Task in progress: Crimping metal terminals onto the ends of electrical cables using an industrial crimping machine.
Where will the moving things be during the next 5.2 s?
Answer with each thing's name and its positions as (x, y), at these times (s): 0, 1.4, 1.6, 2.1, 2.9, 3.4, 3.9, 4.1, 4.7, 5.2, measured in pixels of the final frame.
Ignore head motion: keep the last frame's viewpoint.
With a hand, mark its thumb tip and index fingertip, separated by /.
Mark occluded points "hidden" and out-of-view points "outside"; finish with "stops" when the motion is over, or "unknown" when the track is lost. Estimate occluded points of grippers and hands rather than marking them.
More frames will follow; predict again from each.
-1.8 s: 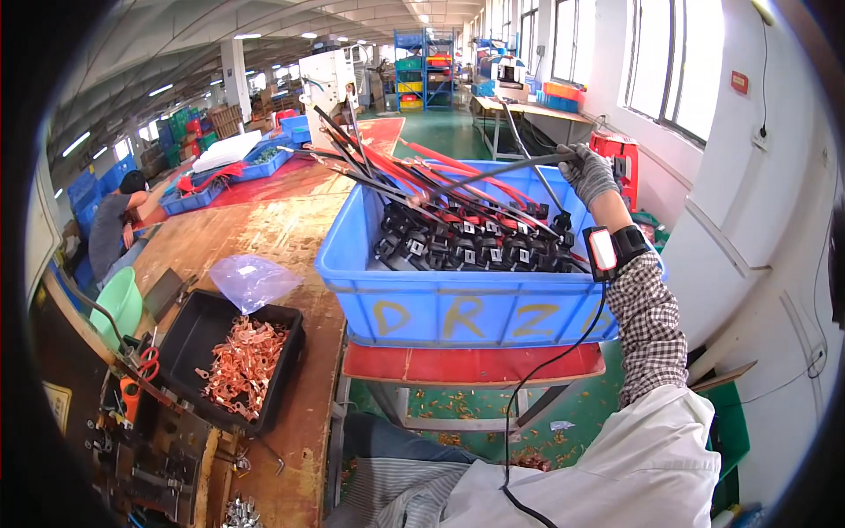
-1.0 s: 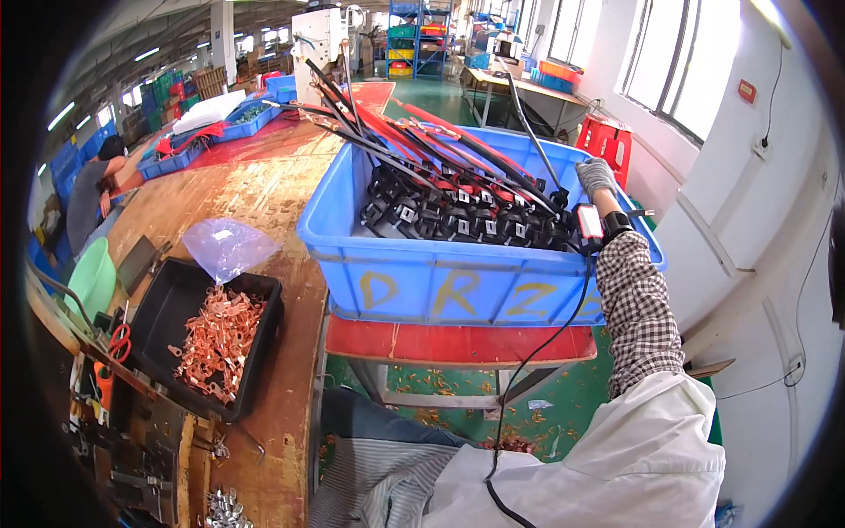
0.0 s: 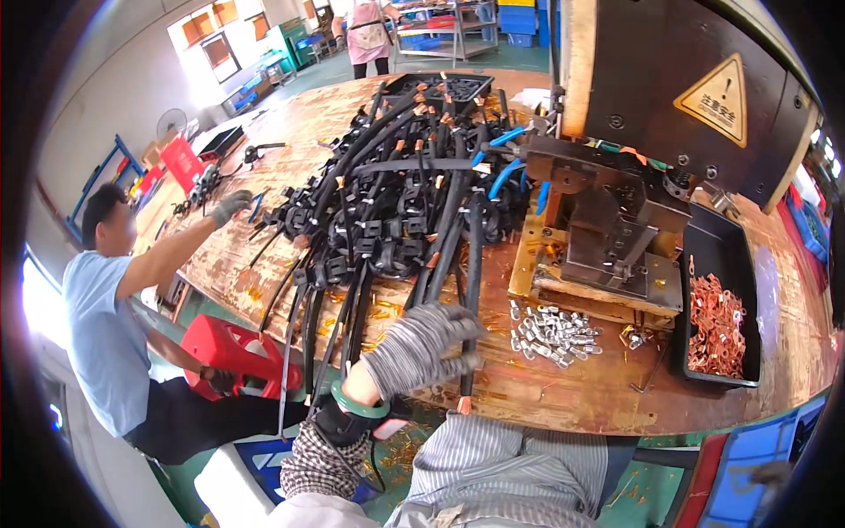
black cable with plastic sensor block: hidden (473, 442) (478, 400) (482, 346) (487, 352) (486, 358) (485, 362) (486, 365) (485, 349) (482, 353)
left hand: (481, 360)/(483, 331) (469, 432)/(489, 423) (480, 398)/(494, 392) (565, 413)/(590, 375) (558, 420)/(561, 399) (554, 426)/(557, 405) (556, 426)/(562, 402) (555, 425)/(560, 403) (580, 413)/(591, 390) (577, 412)/(595, 396)

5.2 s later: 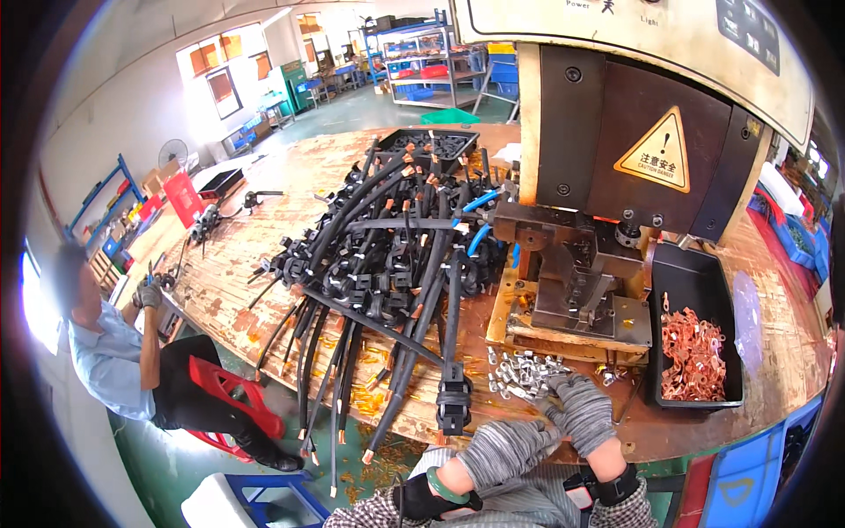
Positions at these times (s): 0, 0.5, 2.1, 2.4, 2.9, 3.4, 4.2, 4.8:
black cable with plastic sensor block: (453, 397) (453, 400) (460, 399) (457, 399) (456, 403) (463, 397) (434, 419) (481, 287)
silver ring terminal: hidden hidden (562, 437) (562, 435) (550, 439) (538, 439) (571, 440) (593, 322)
left hand: (544, 446)/(562, 430) (550, 454)/(560, 441) (551, 439)/(552, 429) (550, 441)/(548, 429) (549, 447)/(545, 432) (444, 389)/(438, 377) (456, 459)/(427, 383) (494, 308)/(472, 265)
right hand: (547, 402)/(554, 385) (546, 395)/(553, 384) (576, 434)/(562, 430) (577, 432)/(561, 430) (566, 436)/(553, 433) (552, 438)/(541, 433) (581, 442)/(568, 436) (608, 322)/(599, 314)

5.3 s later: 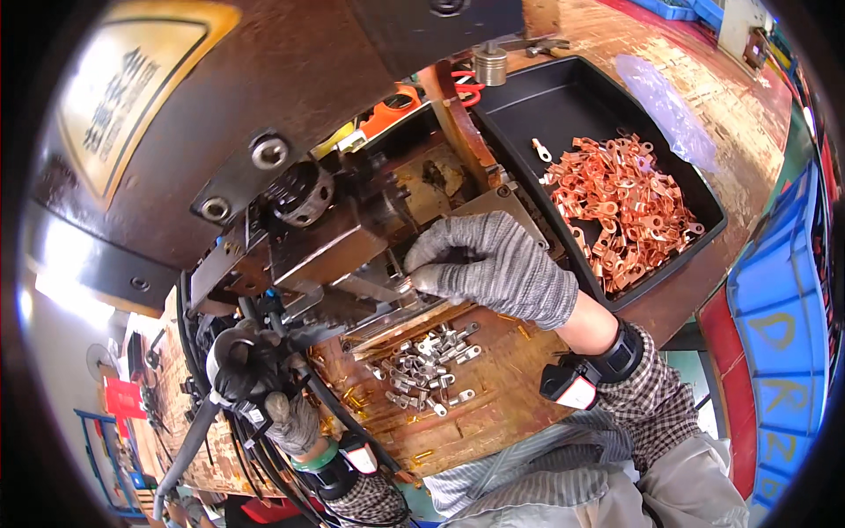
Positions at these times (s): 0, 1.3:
right hand: (423, 280)/(415, 269) (427, 253)/(425, 246)

